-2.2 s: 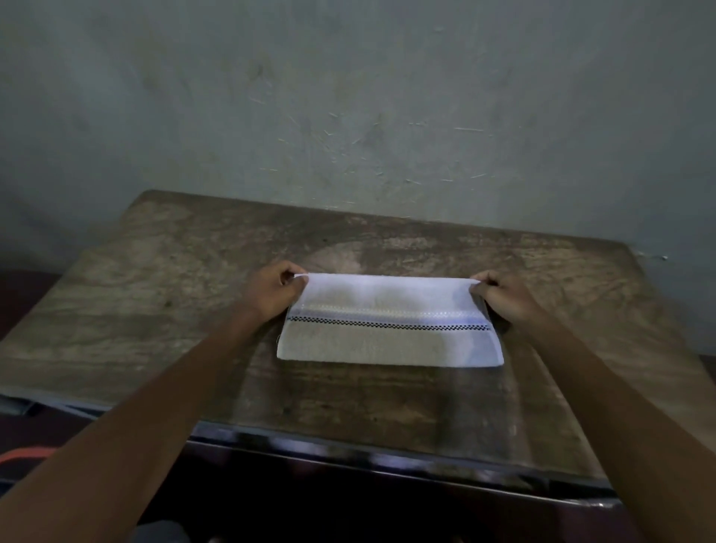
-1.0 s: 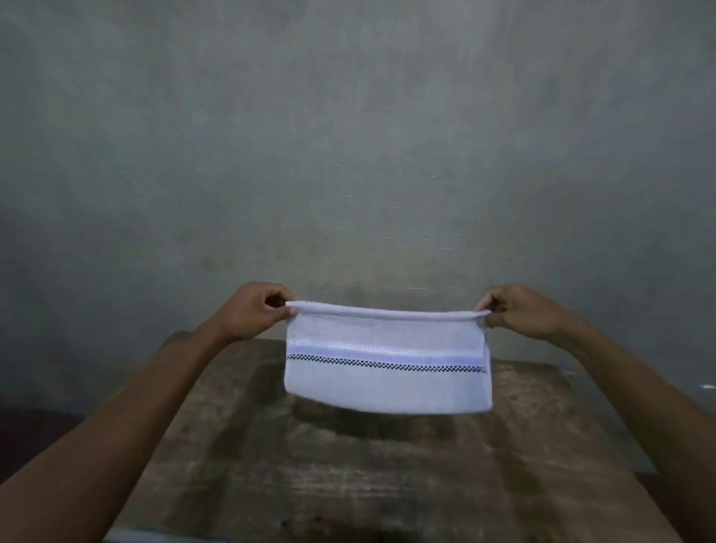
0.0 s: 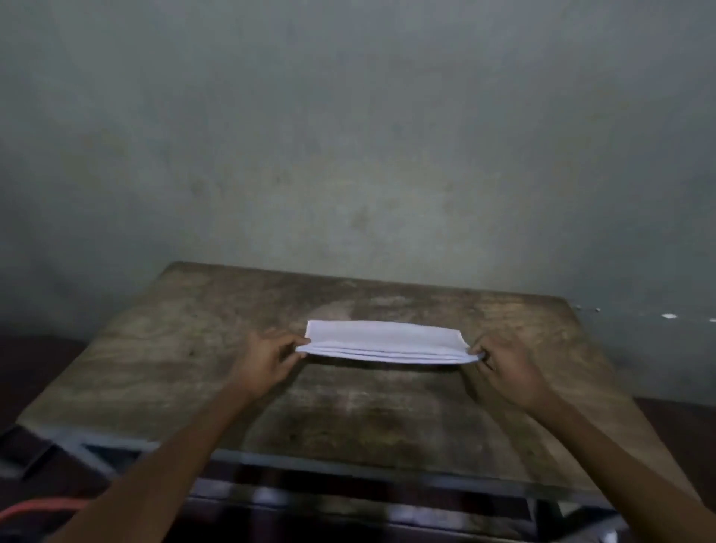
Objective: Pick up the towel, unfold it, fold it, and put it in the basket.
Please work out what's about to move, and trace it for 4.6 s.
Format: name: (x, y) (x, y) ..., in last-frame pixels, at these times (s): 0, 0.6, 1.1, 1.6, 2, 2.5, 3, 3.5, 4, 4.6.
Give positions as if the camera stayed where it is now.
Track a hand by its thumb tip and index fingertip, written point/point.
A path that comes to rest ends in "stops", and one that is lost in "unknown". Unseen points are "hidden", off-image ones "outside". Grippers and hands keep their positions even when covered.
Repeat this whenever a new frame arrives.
white towel with checkered stripe: (386, 341) (382, 382) (383, 382) (383, 382) (383, 382) (385, 382) (368, 383) (402, 368) (404, 380) (406, 383)
left hand: (304, 353)/(307, 346) (332, 371)/(338, 361) (349, 364)/(334, 339) (303, 373)/(291, 352) (287, 387)/(284, 386) (307, 399)/(293, 408) (307, 371)/(298, 372) (436, 412)/(435, 397) (450, 421)/(444, 409) (398, 367)/(390, 341)
right hand: (480, 365)/(471, 356) (435, 372)/(431, 372) (410, 367)/(423, 344) (455, 376)/(462, 360) (364, 335)/(355, 338) (321, 345)/(316, 350) (332, 308)/(325, 309) (431, 332)/(429, 328) (432, 351)/(441, 348) (421, 371)/(433, 348)

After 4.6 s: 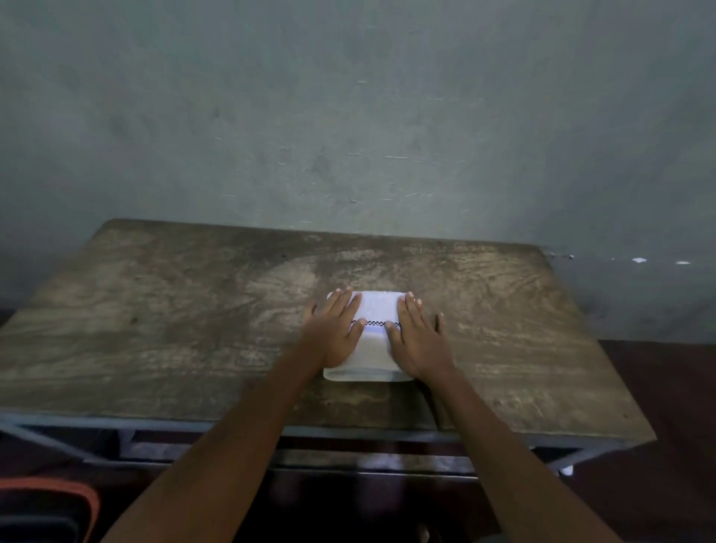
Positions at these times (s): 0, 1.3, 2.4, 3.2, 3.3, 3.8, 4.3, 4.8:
white towel with checkered stripe: (375, 335) (371, 353) stops
left hand: (363, 320)/(357, 293) (346, 404)/(344, 392) (348, 387)/(342, 410) (402, 352)/(395, 334) (401, 351)/(389, 330) (400, 346)/(392, 315) (397, 343)/(390, 314) (364, 345)/(351, 320)
right hand: (389, 323)/(402, 298) (368, 363)/(377, 339) (366, 363)/(374, 334) (436, 375)/(431, 372) (425, 380)/(424, 373) (410, 388)/(415, 387) (406, 385)/(415, 384) (400, 334)/(408, 313)

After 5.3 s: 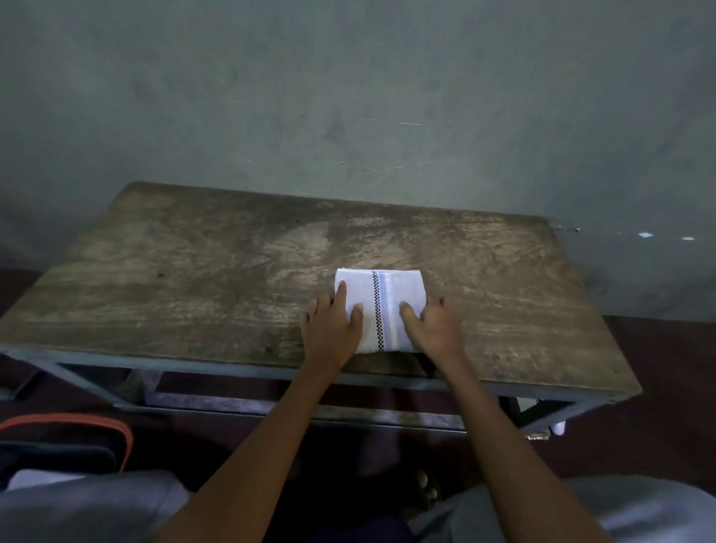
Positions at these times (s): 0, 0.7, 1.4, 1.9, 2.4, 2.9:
white towel with checkered stripe: (380, 310) (325, 297) outside outside (22, 527) (25, 531)
left hand: (360, 302)/(339, 282) (298, 295)/(269, 268) outside outside outside outside
right hand: (402, 302)/(427, 302) (364, 275)/(369, 270) outside outside (28, 478)/(36, 469) (14, 523)/(11, 495)

